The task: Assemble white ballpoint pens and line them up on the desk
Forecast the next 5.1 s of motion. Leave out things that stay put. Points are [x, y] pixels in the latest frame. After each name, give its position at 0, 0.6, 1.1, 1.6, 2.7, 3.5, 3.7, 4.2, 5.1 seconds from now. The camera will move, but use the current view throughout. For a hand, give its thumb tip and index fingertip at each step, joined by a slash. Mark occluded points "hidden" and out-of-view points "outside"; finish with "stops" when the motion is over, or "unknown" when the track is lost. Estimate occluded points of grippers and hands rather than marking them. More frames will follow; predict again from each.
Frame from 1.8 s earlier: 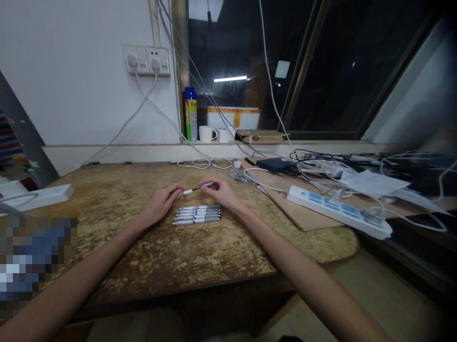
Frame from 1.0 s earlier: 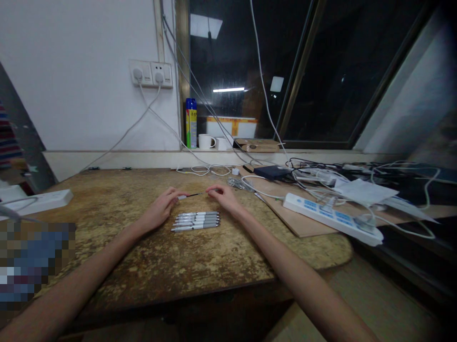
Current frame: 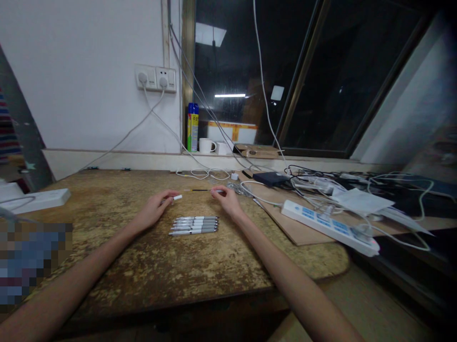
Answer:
thin ink refill: [199, 190] [198, 190] [199, 190] [198, 190] [193, 197] [191, 196] [191, 197] hidden hidden
grey pen grip tip: hidden hidden hidden hidden [209, 194] [208, 193] [207, 194] [201, 196] [198, 202]
left hand: [174, 198]/[180, 196] [171, 196]/[177, 196] [176, 201]/[180, 199] [175, 198]/[178, 196] [182, 201]/[186, 199] [179, 199]/[183, 196] [180, 200]/[185, 197] [184, 203]/[190, 201] [186, 205]/[190, 201]
right hand: [211, 191]/[211, 191] [211, 190]/[211, 194] [213, 188]/[211, 196] [212, 188]/[210, 198] [202, 196]/[200, 196] [210, 191]/[207, 189] [208, 192]/[206, 190] [197, 199]/[195, 197] [199, 196]/[194, 200]

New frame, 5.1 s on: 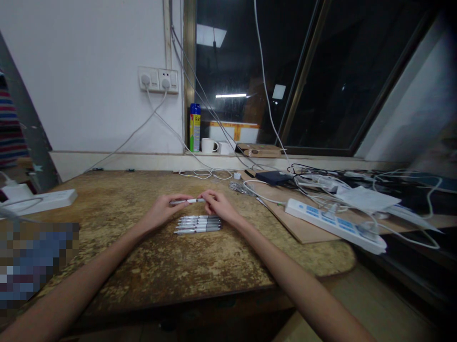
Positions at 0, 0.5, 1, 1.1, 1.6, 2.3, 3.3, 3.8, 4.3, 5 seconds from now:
white ballpoint pen barrel: [186, 201] [185, 201] [186, 202] [186, 202] [186, 201] [186, 202] [181, 196] [207, 189] [222, 189] [225, 186]
grey pen grip tip: [202, 200] [202, 197] [202, 202] [202, 202] [201, 200] [201, 201] [184, 215] [198, 207] [212, 203] [215, 199]
left hand: [190, 204]/[194, 200] [190, 202]/[193, 200] [191, 204]/[194, 202] [191, 203]/[194, 202] [190, 204]/[194, 202] [190, 204]/[194, 202] [187, 191]/[189, 192] [191, 193]/[195, 196] [185, 192]/[190, 197] [184, 194]/[189, 200]
right hand: [202, 194]/[198, 199] [202, 198]/[198, 198] [202, 196]/[198, 199] [202, 196]/[198, 199] [200, 199]/[197, 199] [199, 198]/[196, 200] [195, 198]/[191, 197] [210, 181]/[207, 183] [231, 173]/[228, 177] [236, 170]/[230, 174]

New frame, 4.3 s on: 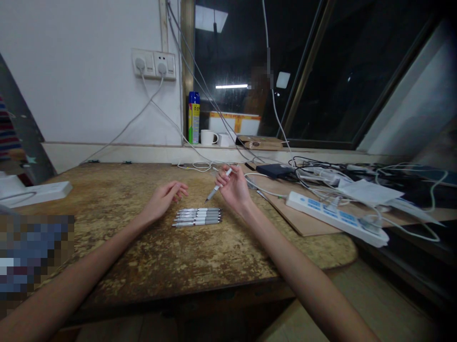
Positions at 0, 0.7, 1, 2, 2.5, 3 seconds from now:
white ballpoint pen barrel: [221, 181] [225, 178] [225, 178] [204, 183] [194, 198] [193, 207]
grey pen grip tip: [211, 196] [213, 192] [214, 192] [215, 189] [210, 200] [211, 207]
left hand: [182, 184]/[188, 190] [182, 187]/[187, 193] [183, 187]/[188, 193] [187, 189]/[191, 190] [187, 196]/[187, 198] [184, 208]/[185, 208]
right hand: [231, 164]/[228, 168] [236, 161]/[230, 166] [236, 161]/[230, 166] [203, 185]/[202, 183] [207, 194]/[206, 199] [207, 201]/[206, 204]

